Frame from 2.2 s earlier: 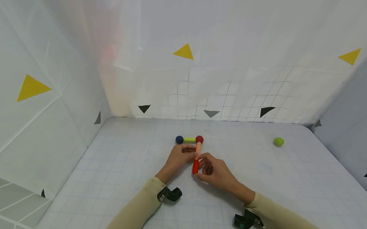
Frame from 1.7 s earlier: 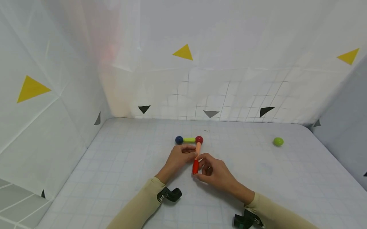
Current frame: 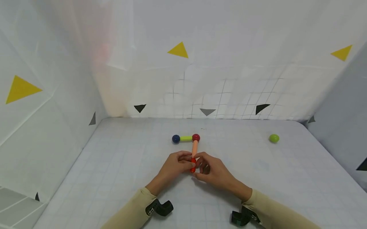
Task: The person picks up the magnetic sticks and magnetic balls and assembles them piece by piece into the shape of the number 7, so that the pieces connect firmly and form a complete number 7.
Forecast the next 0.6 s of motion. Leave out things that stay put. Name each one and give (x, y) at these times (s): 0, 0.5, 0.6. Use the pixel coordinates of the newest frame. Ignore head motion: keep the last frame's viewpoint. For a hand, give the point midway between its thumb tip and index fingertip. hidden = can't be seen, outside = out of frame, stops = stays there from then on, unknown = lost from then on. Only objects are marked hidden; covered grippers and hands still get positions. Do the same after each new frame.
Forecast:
right hand: (198, 166) (209, 158) (214, 153)

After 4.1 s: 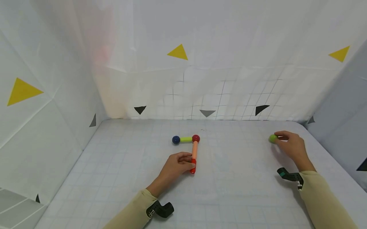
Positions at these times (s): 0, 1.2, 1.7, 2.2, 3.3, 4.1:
green magnetic ball: (274, 139) (273, 137) (269, 134) (259, 134) (241, 136) (233, 140)
right hand: (279, 137) (276, 137) (272, 133) (262, 133) (244, 137) (236, 140)

